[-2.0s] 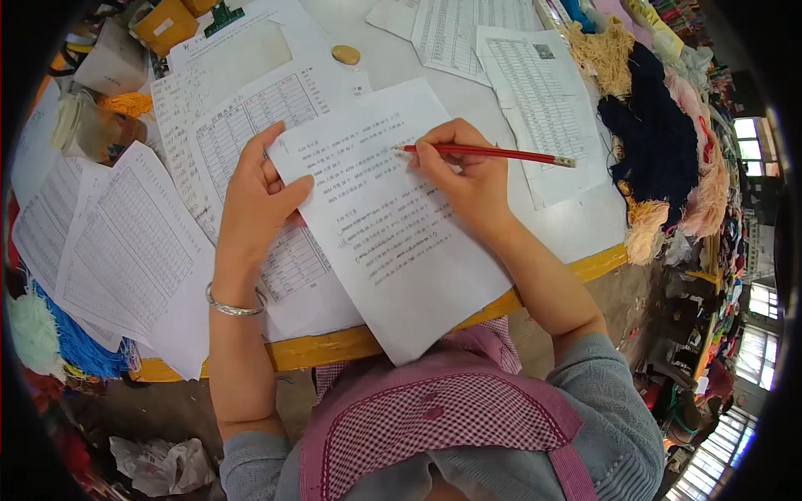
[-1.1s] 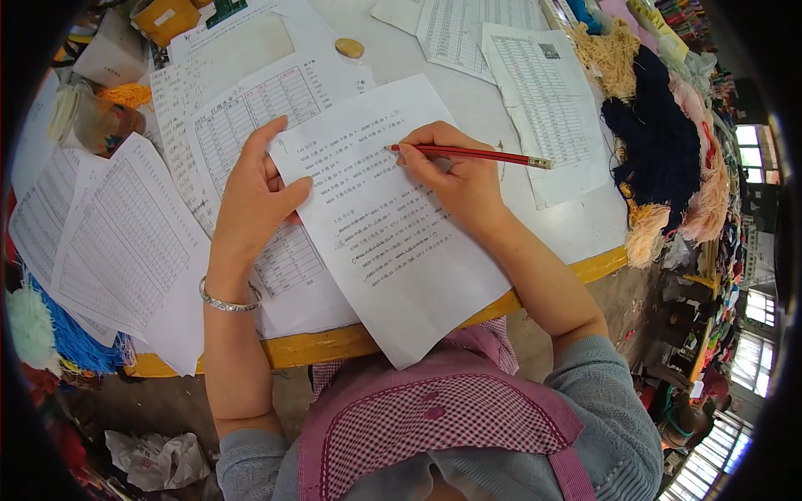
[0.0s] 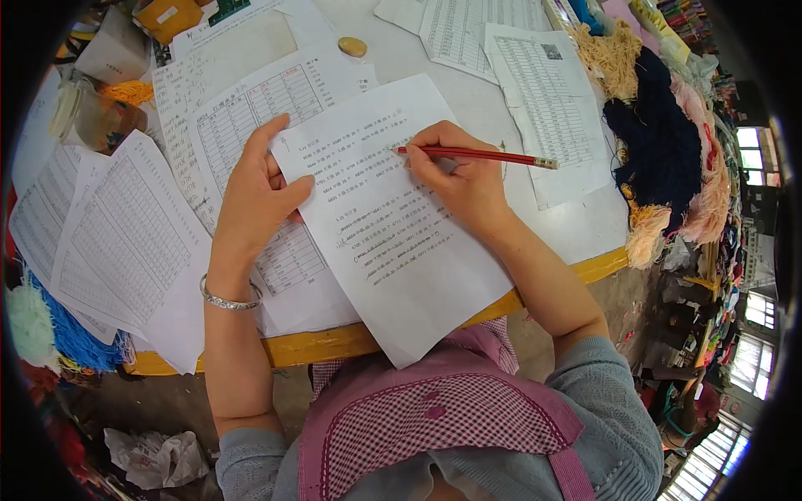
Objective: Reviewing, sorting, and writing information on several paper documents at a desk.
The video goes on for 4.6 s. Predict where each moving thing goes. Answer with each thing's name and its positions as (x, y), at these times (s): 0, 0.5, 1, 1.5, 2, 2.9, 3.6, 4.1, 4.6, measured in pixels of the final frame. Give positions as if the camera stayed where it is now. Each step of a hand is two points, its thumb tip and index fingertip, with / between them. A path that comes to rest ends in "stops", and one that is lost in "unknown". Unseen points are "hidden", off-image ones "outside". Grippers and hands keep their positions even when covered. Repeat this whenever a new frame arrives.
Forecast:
red pencil: (477, 154) (481, 152) (489, 159) (504, 162) (509, 163) (506, 148) (471, 143) (461, 147) (464, 147)
white sheet with lines of text: (390, 215) (392, 215) (387, 208) (384, 192) (393, 197) (388, 201) stops
left hand: (310, 179)/(290, 123) (309, 182)/(291, 124) (306, 176)/(279, 114) (291, 165)/(267, 104) (290, 168)/(269, 97) (295, 157)/(264, 103) (297, 163)/(269, 113) stops
right hand: (413, 156)/(415, 154) (417, 152)/(419, 148) (428, 135)/(421, 125) (468, 114)/(456, 96) (476, 116)/(471, 97) (456, 126)/(454, 114) (414, 137)/(417, 136) stops

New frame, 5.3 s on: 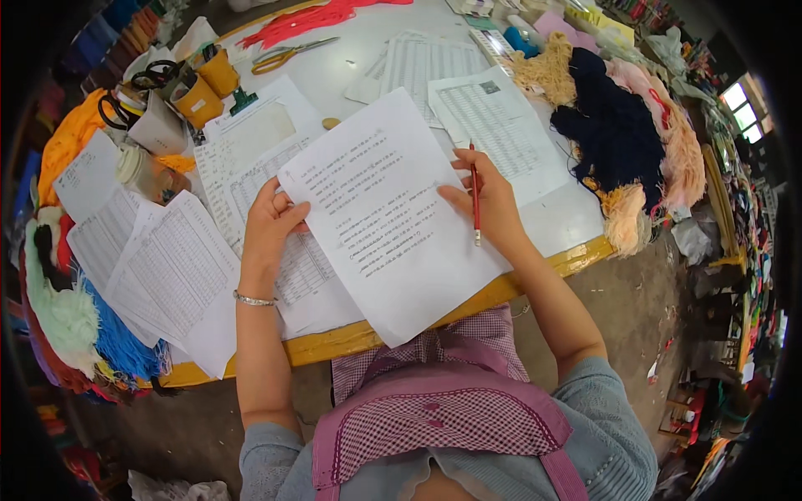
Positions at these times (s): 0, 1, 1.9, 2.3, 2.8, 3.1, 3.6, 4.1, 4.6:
red pencil: (475, 194) (500, 230) (504, 191) (519, 197) (525, 183) (510, 115) (514, 133) (503, 135) (505, 142)
white sheet with lines of text: (388, 215) (402, 237) (395, 241) stops
table sheet with QR code: (499, 135) (499, 135) (517, 125) (516, 122) (516, 121) (511, 64) (508, 79) (501, 80) (511, 98)
sheet with dense printed table: (424, 73) (424, 73) (424, 73) (434, 83) (432, 88) (431, 86) (435, 91) (439, 86) (491, 90)
left hand: (307, 203)/(295, 174) (329, 203)/(328, 181) (376, 112)/(365, 101) (387, 113)/(367, 98) (380, 110)/(373, 108) (378, 112)/(375, 109) (387, 122)/(387, 114) (398, 122)/(399, 111) (466, 132)/(463, 127)
right hand: (443, 192)/(459, 156) (477, 217)/(485, 196) (494, 180)/(498, 171) (507, 173)/(512, 165) (509, 157)/(512, 146) (496, 90)/(499, 78) (501, 103)/(505, 92) (488, 107)/(493, 94) (482, 120)/(492, 115)

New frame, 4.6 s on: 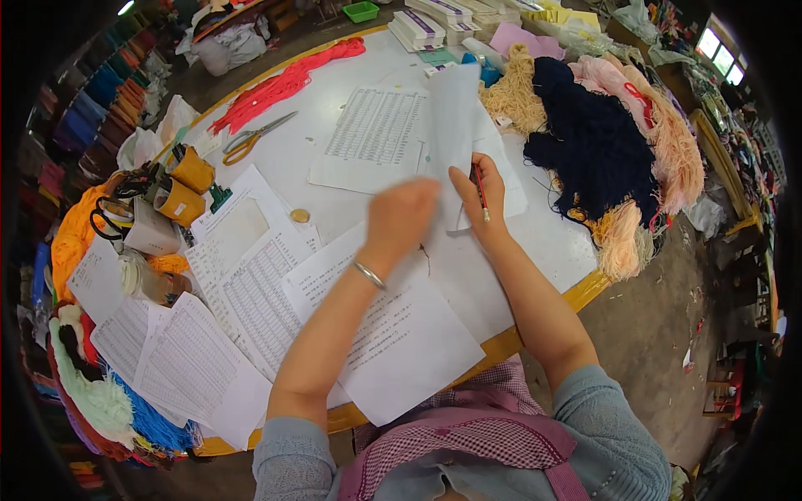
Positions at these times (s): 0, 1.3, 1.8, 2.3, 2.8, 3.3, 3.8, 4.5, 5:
red pencil: (480, 188) (479, 182) (471, 186) (443, 148) (415, 280) (383, 260) (378, 243) (394, 241) (406, 239)
table sheet with QR code: (474, 140) (469, 131) (468, 143) (445, 134) (430, 156) stops
sheet with dense printed table: (451, 135) (450, 125) (442, 138) (419, 138) hidden hidden hidden hidden hidden
creased table sheet: (370, 138) (373, 165) (321, 203) (324, 202) (320, 210) (308, 220) (310, 211) (279, 255) (279, 255)
table sheet with red marks: (273, 303) (273, 303) (273, 303) (273, 303) (273, 303) (285, 322) (264, 316) (214, 328) (205, 332)
left hand: (432, 194)/(429, 188) (319, 209)/(323, 202) (272, 238)/(271, 224) (282, 242)/(293, 233) (277, 266)/(284, 261) (258, 307)/(232, 295) (222, 308)/(226, 307) (162, 334)/(164, 325) (152, 343)/(155, 334)
right hand: (449, 171)/(460, 161) (448, 165)/(463, 154) (442, 170)/(454, 158) (416, 144)/(428, 125) (399, 284)/(386, 257) (377, 238)/(372, 240) (378, 223)/(376, 224) (395, 239)/(405, 233) (409, 276)/(425, 240)

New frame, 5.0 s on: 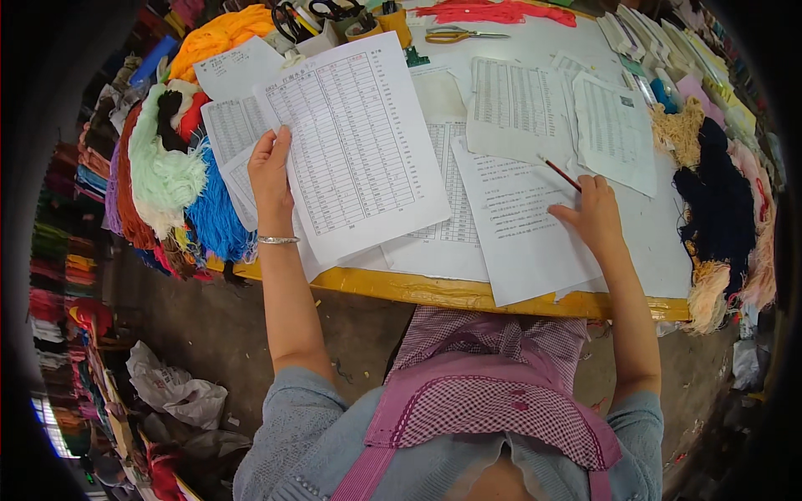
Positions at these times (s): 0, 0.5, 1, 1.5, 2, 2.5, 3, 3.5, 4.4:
red pencil: (568, 179) (574, 189) (568, 196) (554, 197) (554, 199) (543, 188) (548, 190) (550, 186) (469, 249)
white sheet with lines of text: (529, 223) (536, 226) (530, 225) (508, 230) (487, 221) (491, 209) (496, 211) (508, 205) (557, 192)
table sheet with red marks: (353, 145) (364, 189) (340, 208) (344, 212) (335, 218) (344, 219) (298, 201) (258, 192) (284, 179)
stack of table sheets: (244, 163) (244, 163) (244, 163) (276, 184) (278, 191) (271, 193) (273, 183) (262, 156) (281, 134)
left hand: (283, 130)/(289, 127) (306, 164)/(302, 169) (284, 207)/(258, 209) (295, 223)/(281, 222) (279, 224)/(265, 225) (296, 217)/(270, 208) (248, 190)/(234, 192) (206, 183)/(194, 183) (210, 170)/(210, 160)
right hand: (554, 210)/(582, 189) (562, 215)/(590, 194) (557, 227)/(585, 201) (550, 230)/(569, 196) (544, 224)/(549, 176) (545, 210)/(553, 172) (550, 212)/(557, 176) (554, 206)/(566, 170) (476, 257)/(483, 224)

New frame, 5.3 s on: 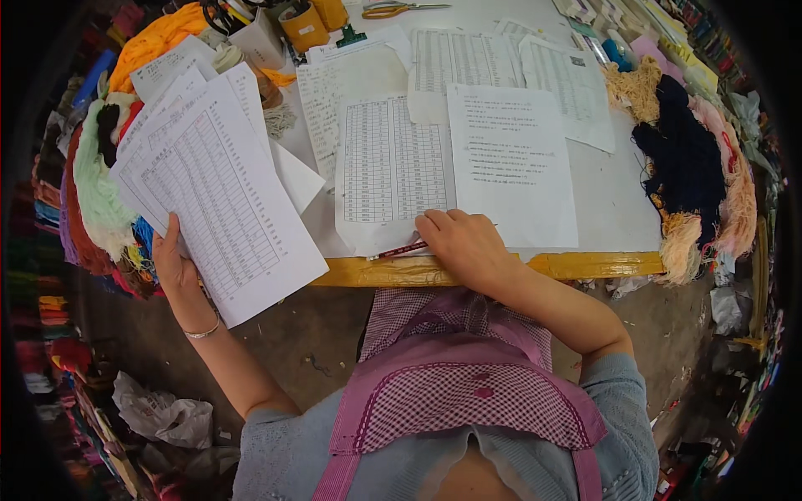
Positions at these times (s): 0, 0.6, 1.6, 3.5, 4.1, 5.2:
red pencil: (411, 247) (449, 183) (614, 253) (648, 198) (644, 201) (657, 208)
table sheet with red marks: (226, 207) (231, 204) (366, 171) (589, 197) (591, 216) (607, 206)
stack of table sheets: (204, 179) (210, 171) (352, 155) (371, 152) stops
white sheet with two-column table: (395, 169) (399, 125) (589, 184) hidden hidden hidden
left hand: (172, 214)/(170, 204) (180, 211)/(179, 196) (292, 146)/(271, 135) (542, 153)/(538, 133) (569, 184)/(559, 152) (574, 201)/(575, 161)
right hand: (440, 242)/(433, 230) (443, 192)/(440, 171) (618, 261)/(618, 246) (639, 204)/(625, 215) (624, 214)/(625, 216) (641, 211)/(641, 207)

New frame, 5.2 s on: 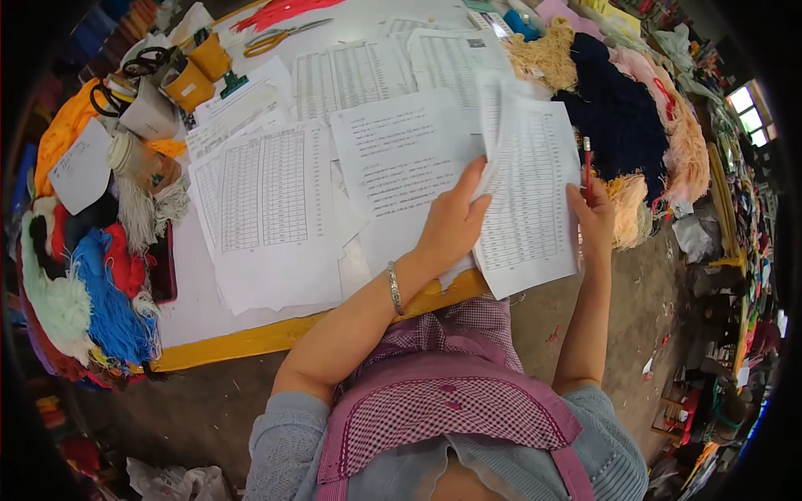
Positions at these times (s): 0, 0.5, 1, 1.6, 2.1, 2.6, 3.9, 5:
red pencil: (588, 178) (597, 168) (463, 175) (464, 165) (461, 157) (414, 278) (421, 287) (388, 188)
white sheet with lines of text: (405, 175) (405, 175) (391, 186) (392, 188) (392, 184) (397, 177) (391, 183) (394, 172)
table sheet with red marks: (526, 198) (530, 191) (519, 183) stops
left hand: (490, 201)/(481, 159) (430, 170)/(434, 156) (242, 216)/(214, 206) (226, 224)/(209, 227) (224, 222)/(190, 210) (223, 221)/(195, 209) (238, 214)/(212, 213) (234, 215)/(218, 221)
right hand: (570, 186)/(570, 181) (571, 184)/(569, 175) (459, 194)/(482, 175) (452, 198)/(488, 165) (451, 196)/(488, 165) (443, 270)/(438, 245) (452, 274)/(441, 251) (396, 193)/(399, 163)

